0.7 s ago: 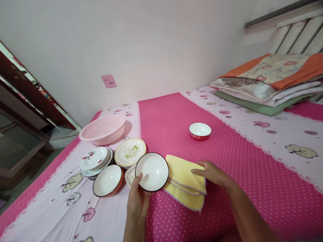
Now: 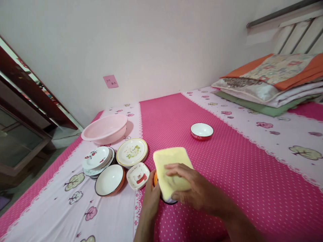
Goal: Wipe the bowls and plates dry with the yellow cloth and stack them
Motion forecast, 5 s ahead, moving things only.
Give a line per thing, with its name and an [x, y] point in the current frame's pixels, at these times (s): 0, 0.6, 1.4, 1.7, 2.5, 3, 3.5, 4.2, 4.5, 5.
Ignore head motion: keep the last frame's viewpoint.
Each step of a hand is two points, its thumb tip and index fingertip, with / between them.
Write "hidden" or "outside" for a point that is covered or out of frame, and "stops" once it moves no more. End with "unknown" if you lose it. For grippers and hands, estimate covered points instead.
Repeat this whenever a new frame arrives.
yellow cloth: [172, 169] [179, 191] [178, 191] [176, 201] [178, 195] [179, 191] [174, 195] [179, 193] [177, 194] [206, 157]
orange bowl with white inside: [161, 188] [170, 193] [166, 182] [168, 179] [166, 179] [166, 182] [162, 173] [156, 181] [154, 179] [152, 176]
left hand: [162, 178]/[160, 167] [171, 190]/[167, 175] [166, 187]/[155, 169] [169, 187]/[157, 167] [165, 184]/[153, 166] [166, 189]/[164, 168] [161, 175]/[154, 163] [151, 170]/[151, 165] [150, 169]/[152, 165] [137, 167]/[138, 161]
right hand: [174, 188]/[168, 175] [174, 183]/[163, 174] [171, 177]/[166, 163] [168, 175]/[160, 173] unknown

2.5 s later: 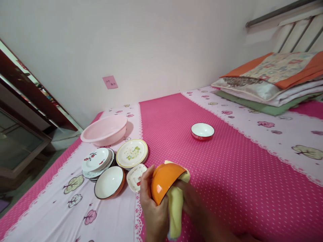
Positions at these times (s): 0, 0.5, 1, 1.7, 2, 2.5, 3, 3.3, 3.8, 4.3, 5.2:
yellow cloth: [180, 197] [181, 193] [175, 198] [181, 196] [179, 197] [207, 158] [171, 170] [182, 176] [185, 179] [182, 189] [172, 195]
orange bowl with white inside: [167, 181] [167, 184] [163, 175] [156, 184] [154, 181] [152, 178] [157, 178] [169, 177] [170, 181] [153, 177] [162, 193]
left hand: [166, 186]/[153, 168] [167, 192]/[165, 170] [162, 177]/[155, 165] [151, 172]/[151, 167] [150, 171]/[152, 166] [137, 169]/[138, 163] [158, 174]/[153, 166] [174, 178]/[160, 169] [173, 177]/[164, 169] [155, 176]/[145, 165] [174, 199]/[167, 180]

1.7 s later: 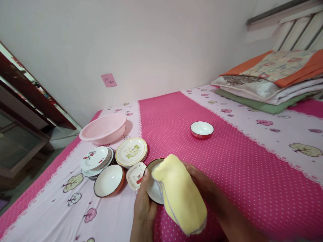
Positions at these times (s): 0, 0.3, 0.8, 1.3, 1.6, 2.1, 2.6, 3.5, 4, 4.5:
yellow cloth: [181, 194] [178, 195] [207, 156] [171, 168] [181, 174] [185, 177] [181, 187] [171, 192] [174, 183] hidden
orange bowl with white inside: [156, 182] [154, 179] [152, 176] [157, 176] [169, 175] [170, 178] [153, 175] [161, 190] [160, 185] [167, 173]
left hand: [151, 170]/[151, 165] [150, 169]/[152, 164] [136, 167]/[138, 161] [157, 172]/[153, 165] [174, 176]/[159, 167] [172, 175]/[164, 167] [155, 174]/[145, 163] [174, 197]/[167, 178] [162, 184]/[153, 168] [165, 178]/[160, 165]
right hand: [182, 166]/[170, 163] [185, 173]/[172, 165] [216, 148]/[214, 145] [167, 179]/[163, 167] [170, 172]/[165, 166] [171, 196]/[158, 191] [185, 183]/[185, 180] [170, 209]/[159, 175] [168, 186]/[165, 167] unknown

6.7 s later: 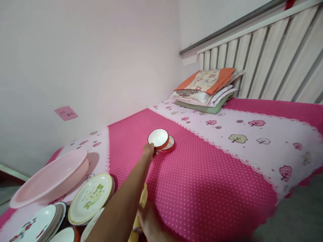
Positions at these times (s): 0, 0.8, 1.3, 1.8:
orange bowl with white inside: [158, 139] [164, 141] [165, 141] [165, 144]
left hand: [156, 141]/[155, 143] [160, 141]/[157, 142] [161, 142]/[159, 144] outside

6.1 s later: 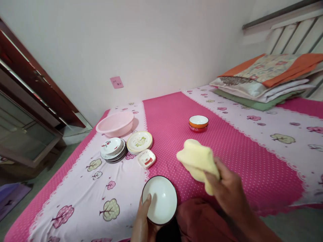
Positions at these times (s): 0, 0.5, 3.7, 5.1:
yellow cloth: [198, 162] [173, 200] hidden hidden
orange bowl with white inside: [159, 200] [160, 201] [177, 185] [174, 192]
left hand: [152, 192]/[152, 188] [165, 196]/[164, 188] [176, 193]/[167, 169] [178, 192]/[170, 175]
right hand: [204, 171]/[198, 161] [181, 205]/[172, 176] unknown

